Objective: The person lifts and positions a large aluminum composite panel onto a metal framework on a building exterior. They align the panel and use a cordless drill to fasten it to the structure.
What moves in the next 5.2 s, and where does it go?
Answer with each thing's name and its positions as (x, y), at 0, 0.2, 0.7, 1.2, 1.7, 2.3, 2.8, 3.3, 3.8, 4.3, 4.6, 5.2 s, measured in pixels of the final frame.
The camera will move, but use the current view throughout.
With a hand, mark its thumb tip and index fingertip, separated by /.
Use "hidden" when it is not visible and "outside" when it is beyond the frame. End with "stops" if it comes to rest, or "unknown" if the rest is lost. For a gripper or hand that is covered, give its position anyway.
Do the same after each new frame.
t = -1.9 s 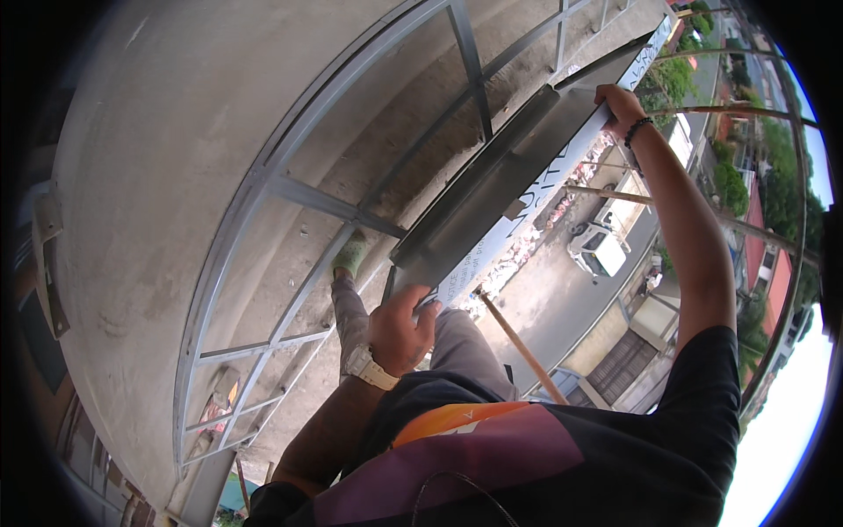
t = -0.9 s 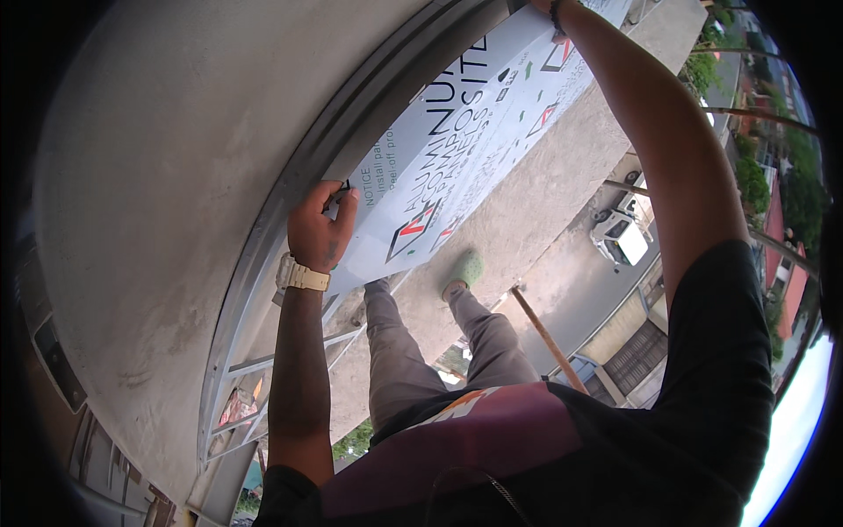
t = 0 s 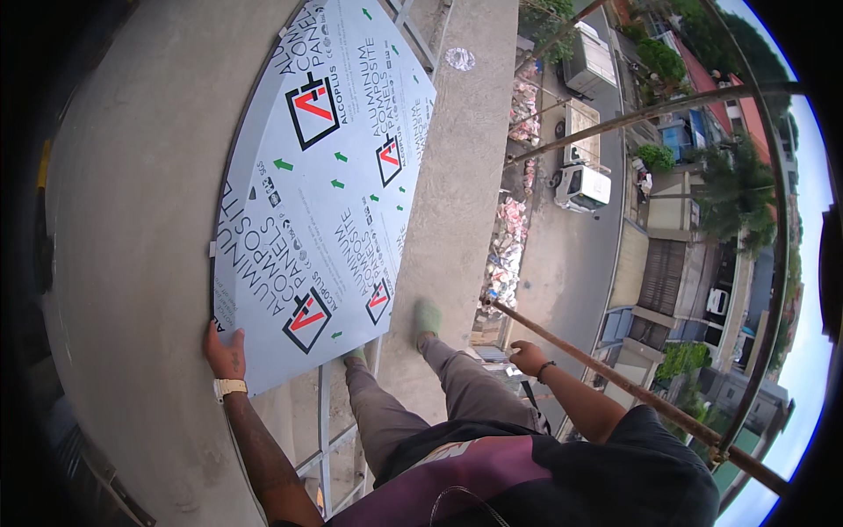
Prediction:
aluminum composite panel with printed film: (336, 198) (332, 191) (340, 173) (329, 152) (340, 81) (336, 76) (343, 23) (341, 21) (342, 21) (330, 32) (324, 72) (343, 90)
left hand: (239, 332)/(214, 320) (236, 339)/(210, 326) (353, 325)/(334, 303) (385, 249)/(378, 235) (291, 102)/(268, 90) (286, 101)/(248, 100) (293, 96)/(255, 92) (296, 95)/(257, 89) (296, 92)/(258, 86) (304, 85)/(264, 80) (303, 78)/(264, 78) (333, 72)/(290, 68)
right hand: (511, 358)/(513, 348) (517, 359)/(517, 355) (530, 346)/(526, 339) (565, 310)/(563, 304) (521, 101)/(517, 98) outside outside outside outside outside outside outside

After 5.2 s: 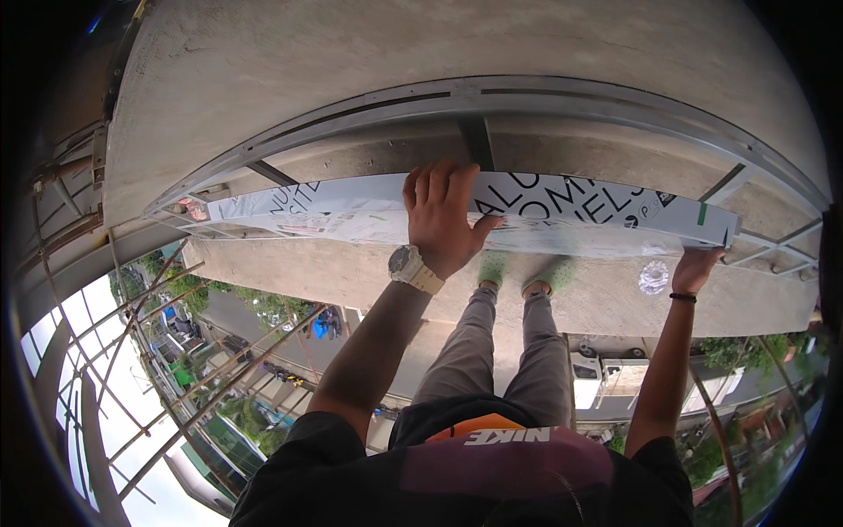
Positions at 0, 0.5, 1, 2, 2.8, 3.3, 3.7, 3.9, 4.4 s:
aluminum composite panel with printed film: (494, 221) (498, 216) (468, 198) (452, 185) (465, 188) (457, 181) (471, 206) (471, 210) (462, 199)
left hand: (494, 220)/(475, 168) (496, 208)/(477, 158) (499, 145)/(482, 97) (270, 247)/(285, 244) (228, 196)/(240, 186) (230, 190)/(239, 184) (235, 215)/(246, 208) (232, 220)/(242, 212) (241, 200)/(248, 196)
right hand: (724, 252)/(720, 226) (726, 243)/(719, 216) (719, 187)/(705, 173) (722, 193)/(710, 182) (720, 182)/(712, 170) (725, 187)/(719, 173) (739, 270)/(737, 244) (739, 276)/(738, 249) (739, 213)/(731, 198)

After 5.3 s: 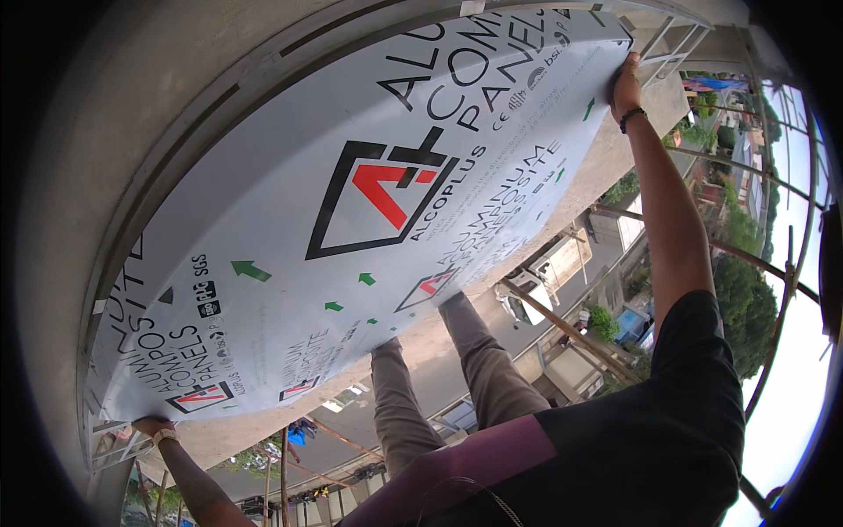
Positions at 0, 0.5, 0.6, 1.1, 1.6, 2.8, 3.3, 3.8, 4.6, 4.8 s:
aluminum composite panel with printed film: (356, 244) (339, 248) (334, 248) (335, 252) (341, 258) (338, 260) (333, 262) (330, 257) (349, 242) (317, 250)

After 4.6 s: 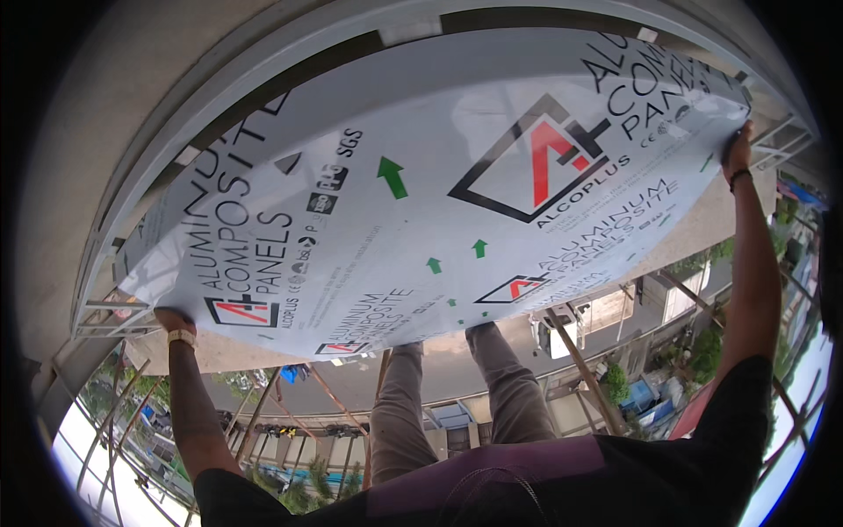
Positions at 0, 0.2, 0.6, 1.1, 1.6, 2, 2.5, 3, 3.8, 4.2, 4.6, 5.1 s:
aluminum composite panel with printed film: (441, 211) (443, 207) (438, 195) (442, 183) (439, 181) (438, 183) (441, 181) (445, 184) (449, 208) (438, 205) (424, 221) (425, 219)
left hand: (155, 309)/(165, 297) (157, 314)/(168, 301) (145, 312)/(153, 300) (144, 307)/(151, 299) (146, 298)/(153, 287) (148, 298)/(154, 283) (148, 301)/(156, 287) (151, 307)/(162, 297) unknown

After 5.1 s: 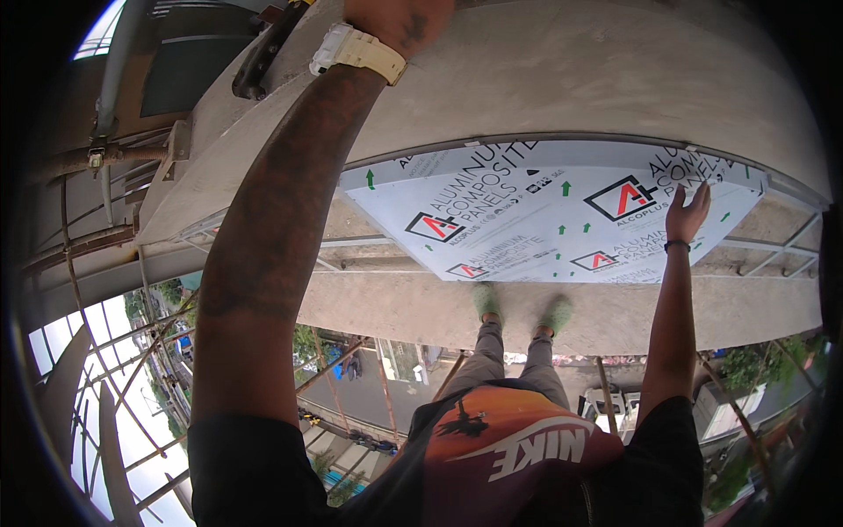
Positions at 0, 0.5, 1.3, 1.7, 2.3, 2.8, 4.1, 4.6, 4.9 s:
aluminum composite panel with printed film: (553, 213) (553, 213) (553, 213) (553, 213) (553, 213) (553, 213) (586, 213) stops
orange and black cordless drill: hidden hidden hidden hidden hidden (707, 391) (762, 230) (756, 218) (755, 216)
left hand: outside outside outside outside outside outside (671, 179)/(669, 143) (676, 180)/(674, 138) (677, 180)/(676, 146)
right hand: (685, 191)/(707, 185) (503, 335)/(502, 324) unknown

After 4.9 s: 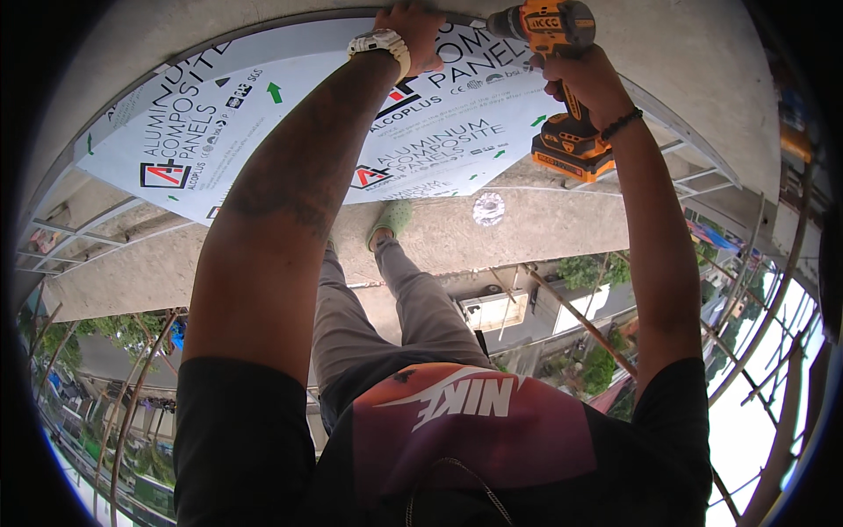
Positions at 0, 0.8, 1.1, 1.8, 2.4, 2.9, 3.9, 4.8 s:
orange and black cordless drill: (564, 82) (592, 79) (595, 79) (596, 73) (600, 73) (604, 74) (612, 108) (601, 130)
left hand: (436, 59)/(439, 20) (436, 59)/(438, 14) (438, 60)/(440, 15) (437, 57)/(437, 12) (436, 58)/(438, 12) (437, 59)/(438, 12) (453, 59)/(452, 18) (418, 118)/(426, 95)
right hand: (546, 71)/(537, 60) (540, 43)/(543, 45) (544, 46)/(552, 48) (549, 46)/(555, 48) (547, 43)/(551, 43) (549, 45)/(554, 44) (591, 93)/(573, 69) (585, 120)/(568, 93)

